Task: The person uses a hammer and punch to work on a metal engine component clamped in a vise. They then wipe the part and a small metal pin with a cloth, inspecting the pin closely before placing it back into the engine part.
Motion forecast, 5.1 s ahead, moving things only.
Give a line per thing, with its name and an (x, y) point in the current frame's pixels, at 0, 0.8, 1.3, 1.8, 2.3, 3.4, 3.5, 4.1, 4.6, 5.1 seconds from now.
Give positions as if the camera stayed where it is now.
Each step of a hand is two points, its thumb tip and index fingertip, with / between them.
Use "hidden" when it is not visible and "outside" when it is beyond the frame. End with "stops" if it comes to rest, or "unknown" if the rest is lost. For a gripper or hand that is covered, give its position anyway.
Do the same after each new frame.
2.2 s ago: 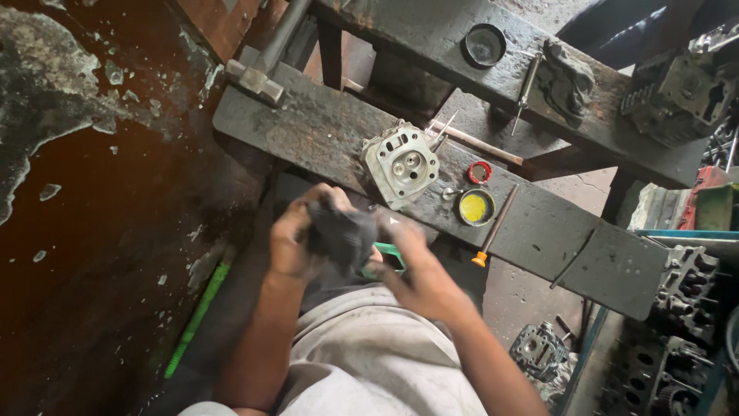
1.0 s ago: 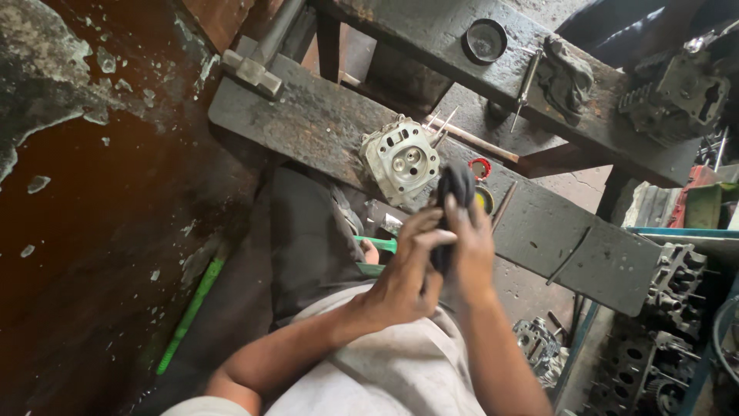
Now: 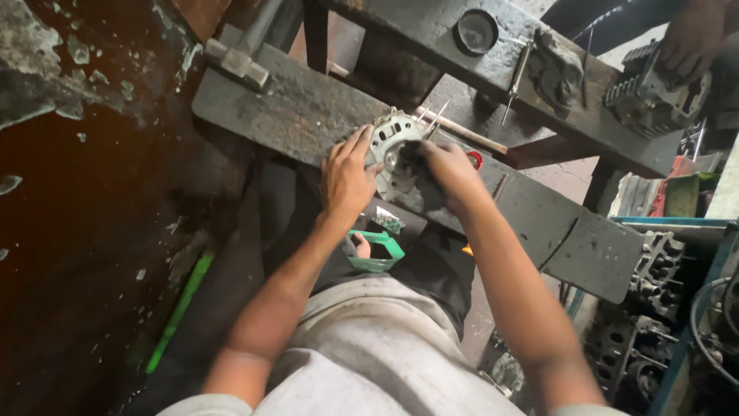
dark grey cloth rag: (418, 168) (425, 237) (492, 260) (511, 290) (441, 283) (305, 123) (304, 112) (318, 115) stops
small metal engine valve: (446, 187) (446, 187) (446, 187) (454, 211) (464, 243) (261, 247) (248, 247) (248, 249) (251, 240) (247, 239)
left hand: (381, 167)/(369, 125) (380, 194)/(360, 176) (442, 282)/(458, 262) (460, 191)/(461, 180) (455, 230)/(458, 223) (256, 251)/(245, 241) (257, 255)/(238, 248) (232, 261)/(238, 246) (260, 245)/(247, 237) (258, 246)/(240, 231)
right hand: (424, 147)/(420, 161) (448, 207)/(418, 204) (526, 230)/(502, 226) (557, 267)/(525, 257) (468, 262)/(456, 231) (305, 132)/(310, 126) (302, 120)/(317, 91) (476, 63)/(478, 40) (471, 59)/(473, 46) (467, 59)/(471, 44)

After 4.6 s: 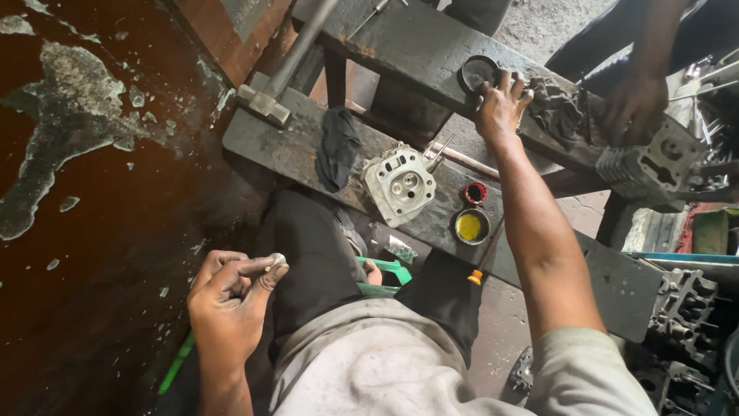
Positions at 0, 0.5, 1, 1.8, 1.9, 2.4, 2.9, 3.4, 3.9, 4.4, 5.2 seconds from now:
small metal engine valve: (274, 262) (272, 261) (306, 249) (416, 270) (419, 277) (421, 281) (425, 286) (421, 283) (422, 282) (418, 283) (416, 286)
left hand: (283, 267)/(271, 259) (281, 269)/(266, 253) (281, 244)/(282, 230) (412, 255)/(397, 245) (416, 258)/(397, 249) (407, 266)/(410, 252) (416, 278)/(406, 262) (407, 265)/(412, 258) (412, 275)/(400, 260) (403, 268)/(412, 265) (402, 271)/(408, 266)
right hand: (479, 100)/(481, 89) (476, 100)/(479, 87) (485, 149)/(462, 134) (435, 284)/(444, 259) (432, 284)/(433, 270) (433, 279)/(433, 270) (436, 287)/(441, 278) (429, 282)/(435, 273) (433, 286)/(440, 281) (429, 283)/(434, 274) (430, 279)/(431, 268)

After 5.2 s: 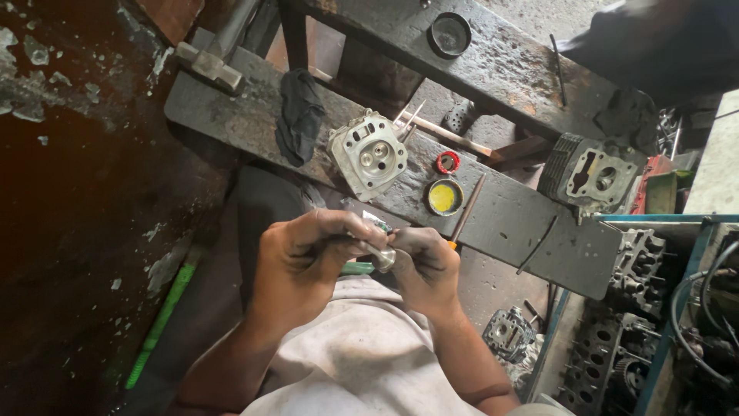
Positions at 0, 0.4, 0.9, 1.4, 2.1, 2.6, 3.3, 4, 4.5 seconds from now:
small metal engine valve: (379, 254) (376, 249) (280, 229) (256, 224) (269, 223) (269, 209) (374, 238) (386, 249) (393, 251)
left hand: (361, 238)/(367, 232) (363, 244)/(352, 229) (275, 230)/(257, 220) (248, 223)/(228, 218) (261, 219)/(244, 214) (257, 206)/(245, 195) (367, 222)/(347, 216) (367, 230)/(366, 221) (377, 238)/(367, 223)
right hand: (396, 248)/(397, 237) (388, 248)/(386, 237) (436, 49)/(438, 32) (452, 48)/(447, 43) (432, 91)/(432, 41) (450, 76)/(427, 63) (391, 242)/(392, 229) (392, 249)/(397, 232) (402, 253)/(403, 236)

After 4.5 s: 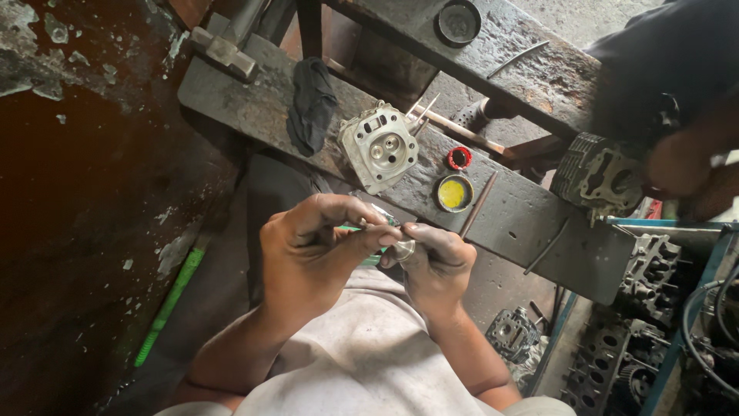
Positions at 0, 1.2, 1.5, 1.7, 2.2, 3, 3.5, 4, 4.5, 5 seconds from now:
dark grey cloth rag: (311, 104) (311, 104) (311, 104) (311, 104) (311, 104) (311, 104) (285, 102) (296, 101) stops
small metal engine valve: (397, 245) (388, 241) (389, 239) (388, 239) (397, 242) (293, 205) (219, 214) (212, 209) (218, 202) (218, 200)
left hand: (382, 232)/(372, 216) (365, 227)/(370, 223) (370, 228)/(369, 215) (381, 233)/(366, 218) (373, 235)/(375, 225) (279, 201)/(267, 193) (205, 210)/(194, 203) (200, 207)/(187, 202) (206, 200)/(190, 193) (208, 200)/(192, 194)
right hand: (406, 247)/(408, 231) (398, 242)/(398, 228) (396, 244)/(402, 231) (401, 241)/(404, 233) (400, 252)/(397, 232) (315, 174)/(332, 126) (286, 120)/(286, 105) (297, 117)/(307, 111) (309, 125)/(304, 99) (299, 118)/(309, 99)

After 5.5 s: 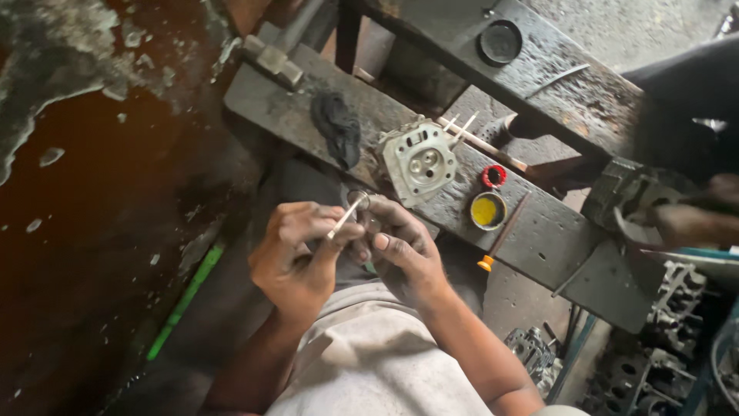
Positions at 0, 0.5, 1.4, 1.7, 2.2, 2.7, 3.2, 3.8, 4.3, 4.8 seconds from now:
dark grey cloth rag: (336, 127) (336, 127) (336, 127) (336, 127) (336, 127) (336, 127) (336, 127) (336, 127) (340, 122) (340, 172)
small metal engine valve: (348, 215) (457, 188) (427, 167) stops
valve lapping stick with rubber suction cup: hidden hidden hidden hidden hidden (429, 222) (409, 237) (412, 247) (433, 246) (426, 230)
left hand: (355, 225)/(335, 224) (401, 233)/(397, 223) (325, 204)/(317, 195) (324, 201)/(316, 193) (377, 219)/(371, 209) (412, 217)/(393, 204) (400, 259)/(392, 250) (339, 154)/(324, 143) (329, 129)/(320, 126) (292, 169)/(299, 168)
right hand: (384, 240)/(366, 206) (447, 201)/(469, 189) (418, 178)/(440, 165) (415, 183)/(433, 162) (458, 197)/(470, 182) (437, 232)/(445, 221) (415, 252)/(419, 228) (408, 259)/(418, 250) (419, 260)/(426, 248) (419, 248)/(420, 233)

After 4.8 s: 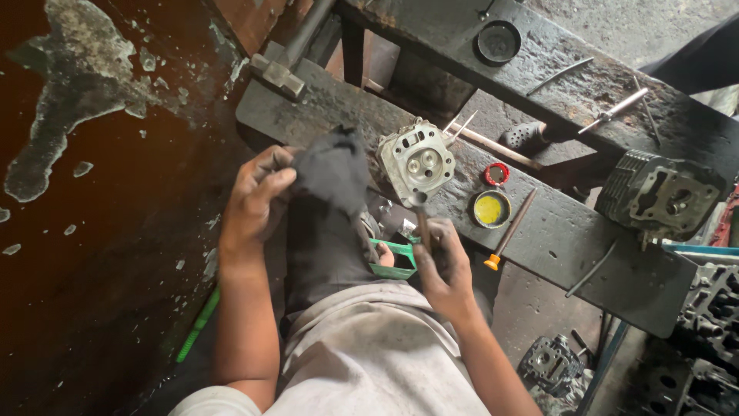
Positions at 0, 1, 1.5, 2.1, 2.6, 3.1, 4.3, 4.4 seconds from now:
dark grey cloth rag: (333, 173) (341, 223) (354, 216) (377, 227) (383, 255) (343, 225) (383, 217) (387, 216)
valve lapping stick with rubber suction cup: (424, 228) (423, 209) (392, 239) (383, 267) (390, 307) (382, 260) (400, 247) (396, 247)
left hand: (289, 172)/(296, 172) (311, 232)/(313, 227) (371, 251)/(369, 218) (376, 247)/(376, 240) (371, 288)/(374, 275) (348, 260)/(345, 250) (387, 248)/(385, 235) (376, 246)/(379, 237)
right hand: (417, 246)/(417, 232) (405, 216)/(399, 201) (393, 241)/(392, 201) (395, 265)/(381, 290) (401, 299)/(387, 329) (387, 270)/(370, 259) (406, 260)/(407, 232) (401, 262)/(401, 233)

